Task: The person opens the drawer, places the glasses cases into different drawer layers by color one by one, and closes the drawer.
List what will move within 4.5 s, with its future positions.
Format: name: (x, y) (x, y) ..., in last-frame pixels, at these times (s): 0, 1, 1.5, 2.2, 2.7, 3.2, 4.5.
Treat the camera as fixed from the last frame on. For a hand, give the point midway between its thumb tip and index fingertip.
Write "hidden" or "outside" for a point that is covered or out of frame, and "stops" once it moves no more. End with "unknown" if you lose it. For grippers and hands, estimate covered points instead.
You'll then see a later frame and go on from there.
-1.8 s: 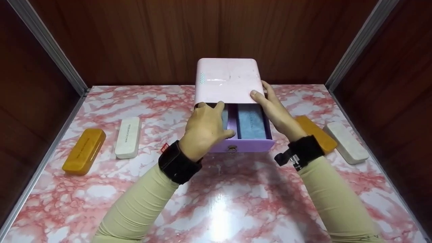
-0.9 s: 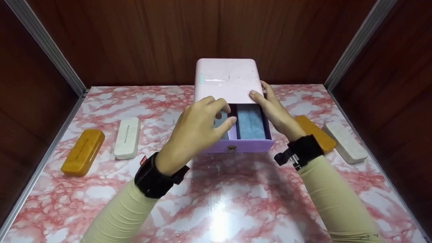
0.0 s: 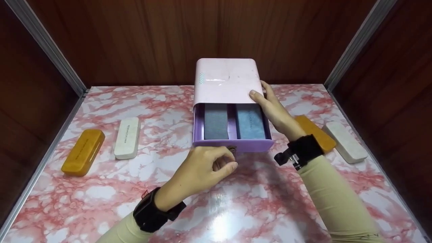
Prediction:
purple drawer with ring pull: (232, 135) (232, 135) (233, 135) (232, 130) (232, 123) (231, 118) (229, 109)
left hand: (239, 162) (237, 157) (240, 152) (240, 142) (239, 134) (239, 125) (238, 113)

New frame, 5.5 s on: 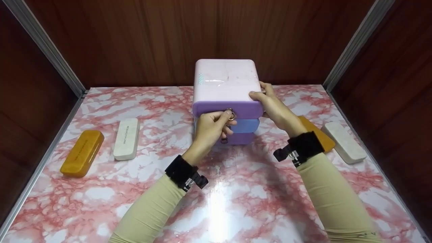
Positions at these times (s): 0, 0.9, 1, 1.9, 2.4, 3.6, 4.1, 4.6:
blue drawer with ring pull: (242, 126) (242, 126) (242, 126) (242, 126) (242, 126) (223, 122) (224, 123) (221, 127)
left hand: (237, 112) (235, 117) (234, 118) (227, 130) (231, 132) (233, 128) (234, 129) (234, 132)
right hand: (258, 85) (256, 90) (255, 93) (259, 102) stops

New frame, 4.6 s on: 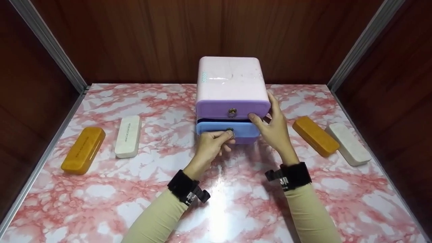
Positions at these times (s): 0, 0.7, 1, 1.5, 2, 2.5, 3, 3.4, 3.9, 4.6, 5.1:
blue drawer with ring pull: (229, 127) (230, 129) (230, 130) (230, 131) (230, 132) (231, 133) (231, 136) (231, 137) (232, 139) stops
left hand: (237, 132) (238, 137) (238, 138) (237, 141) (237, 142) (239, 146) (237, 149) (238, 153) (240, 157) (239, 163) (239, 166)

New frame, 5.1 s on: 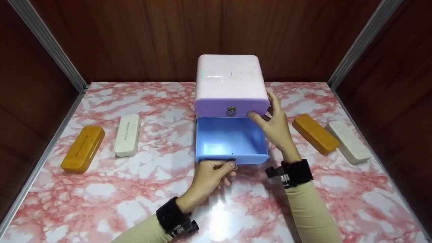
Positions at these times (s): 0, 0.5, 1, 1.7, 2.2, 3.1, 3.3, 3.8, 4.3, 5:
white glasses case: (127, 135) (127, 135) (127, 135) (127, 135) (127, 135) (128, 135) (128, 135) (128, 135) (129, 135) (151, 127)
left hand: (239, 164) (238, 165) (238, 173) (186, 132) (149, 122) (138, 136) (138, 137) (136, 136) (136, 135) (155, 130)

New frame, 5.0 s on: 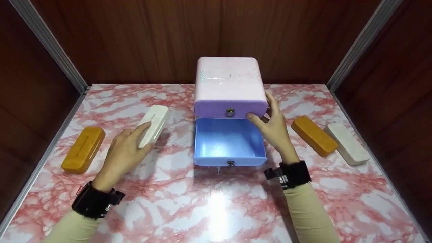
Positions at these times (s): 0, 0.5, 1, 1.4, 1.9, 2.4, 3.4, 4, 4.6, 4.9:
white glasses case: (151, 128) (162, 129) (172, 136) (185, 140) (205, 141) (218, 139) (229, 135) (236, 136) (242, 136) (246, 137)
left hand: (154, 131) (163, 134) (174, 142) (186, 145) (207, 145) (220, 141) (237, 133) (243, 136) (250, 138) (254, 138)

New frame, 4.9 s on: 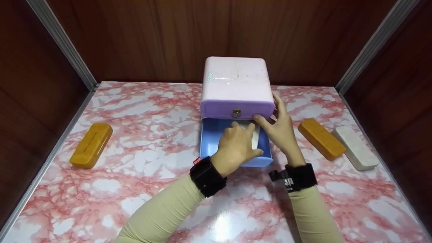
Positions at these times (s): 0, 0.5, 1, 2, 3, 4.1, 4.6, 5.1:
left hand: (260, 139) (264, 139) (265, 139) (262, 140) (238, 104) (214, 98) stops

